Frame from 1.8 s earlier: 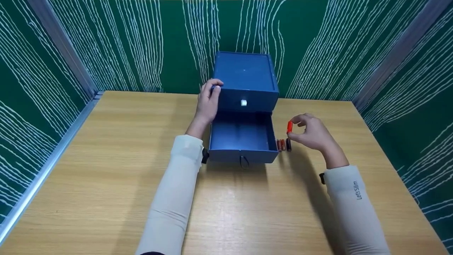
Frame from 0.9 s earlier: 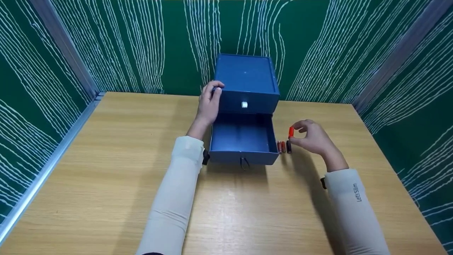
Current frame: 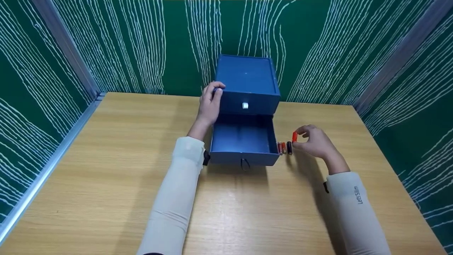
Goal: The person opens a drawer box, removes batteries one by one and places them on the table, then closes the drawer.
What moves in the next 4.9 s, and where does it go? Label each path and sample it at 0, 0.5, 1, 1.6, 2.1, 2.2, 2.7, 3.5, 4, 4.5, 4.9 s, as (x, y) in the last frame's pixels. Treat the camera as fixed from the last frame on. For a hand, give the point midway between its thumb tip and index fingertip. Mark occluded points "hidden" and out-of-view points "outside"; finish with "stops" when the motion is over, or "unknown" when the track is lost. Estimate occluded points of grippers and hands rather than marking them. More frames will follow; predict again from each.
red battery: (294, 137) (294, 140) (295, 142) (294, 144) stops
right hand: (302, 137) (303, 140) (303, 141) (302, 143) (301, 145) (301, 145) (301, 146) (302, 147) (302, 145) (302, 142) (299, 141)

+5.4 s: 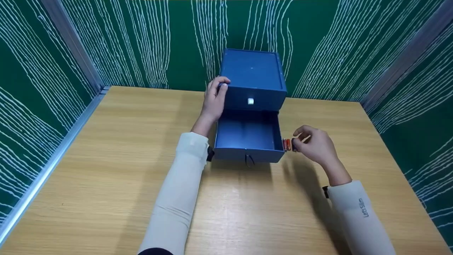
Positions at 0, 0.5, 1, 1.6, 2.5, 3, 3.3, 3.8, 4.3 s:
right hand: (304, 136) (302, 136) (298, 140) (295, 144) (288, 152) (278, 158) (274, 161) (267, 165) (262, 168)

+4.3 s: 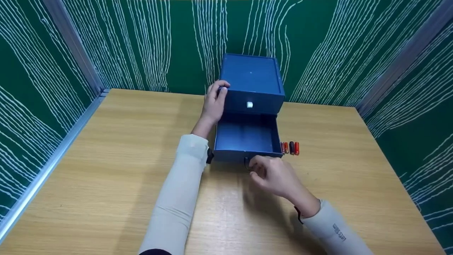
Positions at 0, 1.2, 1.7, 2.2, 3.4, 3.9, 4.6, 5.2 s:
blue drawer with black loop handle: (247, 141) (247, 141) (247, 141) (246, 139) (245, 130) (246, 126) (246, 121) (245, 118)
right hand: (260, 170) (255, 168) (255, 168) (254, 166) (252, 147) (254, 140) (254, 131) (254, 125)

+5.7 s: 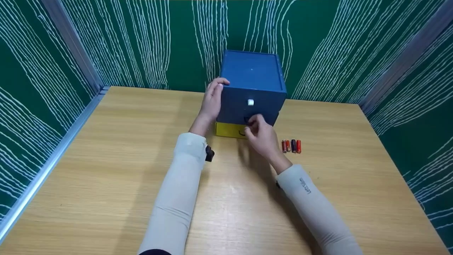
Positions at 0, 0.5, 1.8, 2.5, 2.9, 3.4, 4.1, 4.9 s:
right hand: (257, 124) (255, 134) (252, 135) (253, 136) (254, 136) (254, 137) (253, 145) (253, 151)

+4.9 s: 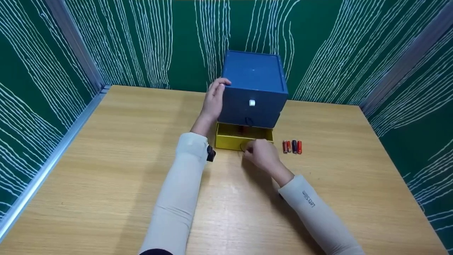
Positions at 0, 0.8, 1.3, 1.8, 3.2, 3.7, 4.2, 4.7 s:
right hand: (254, 151) (253, 159) (254, 162) (254, 164) (253, 146) (252, 140) stops

